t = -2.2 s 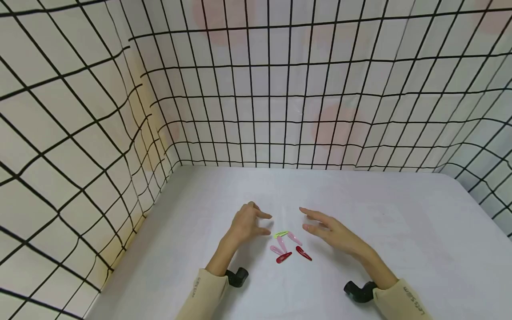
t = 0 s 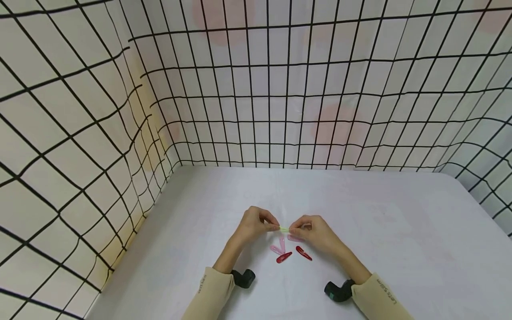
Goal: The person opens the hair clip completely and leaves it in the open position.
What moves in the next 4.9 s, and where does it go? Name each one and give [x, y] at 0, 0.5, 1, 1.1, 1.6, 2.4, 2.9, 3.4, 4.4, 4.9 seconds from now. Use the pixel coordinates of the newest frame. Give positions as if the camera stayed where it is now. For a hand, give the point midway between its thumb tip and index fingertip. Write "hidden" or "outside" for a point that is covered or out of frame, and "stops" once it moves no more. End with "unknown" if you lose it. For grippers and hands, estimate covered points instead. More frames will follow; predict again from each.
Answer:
green hair clip: [284, 230] [284, 223] [286, 216] [286, 215] [286, 216] [286, 212] [288, 213] [293, 211] stops
left hand: [281, 227] [282, 220] [283, 215] [282, 215] [283, 216] [283, 213] [285, 214] [289, 211] [290, 209] [287, 219]
right hand: [294, 231] [294, 223] [295, 217] [295, 217] [295, 218] [295, 215] [297, 214] [303, 212] [305, 211] [307, 215]

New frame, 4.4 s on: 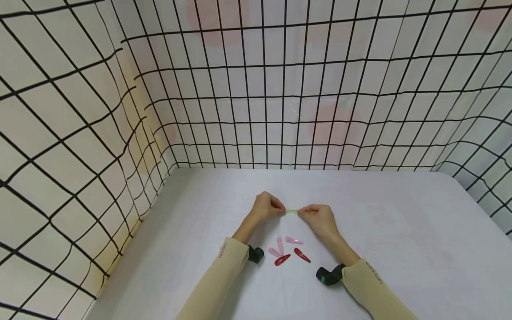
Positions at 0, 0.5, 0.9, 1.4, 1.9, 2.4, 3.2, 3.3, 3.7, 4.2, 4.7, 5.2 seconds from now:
pink hair clip: [294, 240] [294, 240] [294, 240] [294, 241] [294, 241] [294, 239] [292, 224] [292, 223] [292, 221] [293, 222] [294, 222] [293, 218]
left hand: [288, 210] [284, 220] [287, 234] [290, 238] [290, 240] [290, 240] [289, 224] [288, 223] [288, 221] [289, 222] [290, 221] [292, 218]
right hand: [303, 212] [305, 216] [308, 229] [305, 240] [305, 241] [305, 239] [303, 225] [302, 224] [302, 222] [302, 224] [305, 222] [305, 221]

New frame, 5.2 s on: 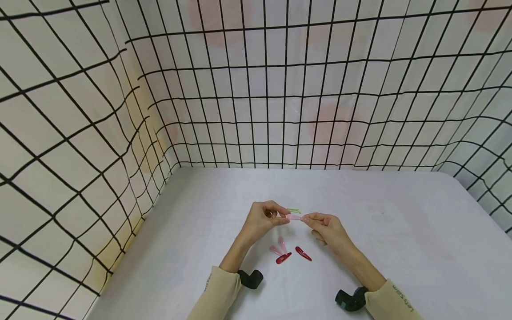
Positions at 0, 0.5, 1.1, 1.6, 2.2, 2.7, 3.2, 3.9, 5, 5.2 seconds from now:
left hand: [293, 217] [292, 215] [292, 216] [292, 218] [291, 219] [290, 216] [290, 213] [289, 212] [285, 225] [287, 231]

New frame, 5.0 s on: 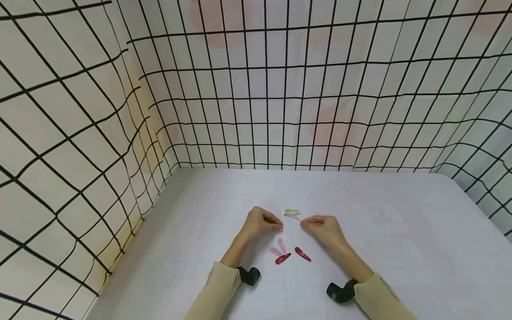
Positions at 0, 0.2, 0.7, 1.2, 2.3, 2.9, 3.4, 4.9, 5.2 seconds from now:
red hair clip: [302, 254] [302, 254] [302, 254] [302, 253] [299, 242] [296, 227] [289, 225] stops
left hand: [285, 225] [286, 232] [295, 244] [297, 247] [295, 239] [292, 226] [286, 225] stops
right hand: [305, 223] [304, 229] [313, 253] [312, 257] [309, 244] [306, 228] [300, 227] stops

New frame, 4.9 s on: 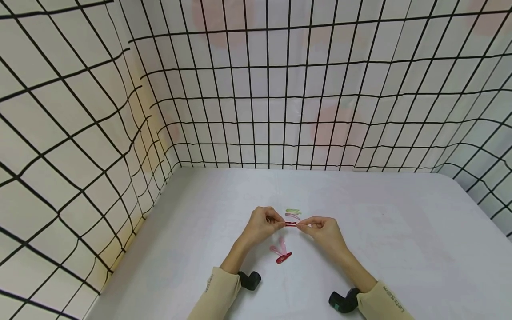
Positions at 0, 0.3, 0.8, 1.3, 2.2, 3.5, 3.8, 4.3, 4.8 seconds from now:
left hand: [287, 224] [287, 224] [287, 219] [287, 218] [287, 217] [284, 237] stops
right hand: [301, 225] [303, 225] [302, 222] [302, 220] [302, 221] [292, 248] [288, 252] [290, 250] [292, 247]

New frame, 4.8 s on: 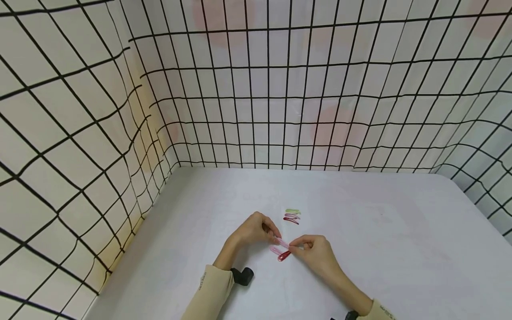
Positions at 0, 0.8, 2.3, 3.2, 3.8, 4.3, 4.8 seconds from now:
pink hair clip: [283, 244] [286, 234] [292, 229] [292, 228] [288, 228] [290, 224] [290, 224]
left hand: [282, 240] [284, 229] [289, 228] [288, 227] [286, 224] stops
right hand: [293, 247] [295, 236] [301, 231] [300, 230] [298, 229] stops

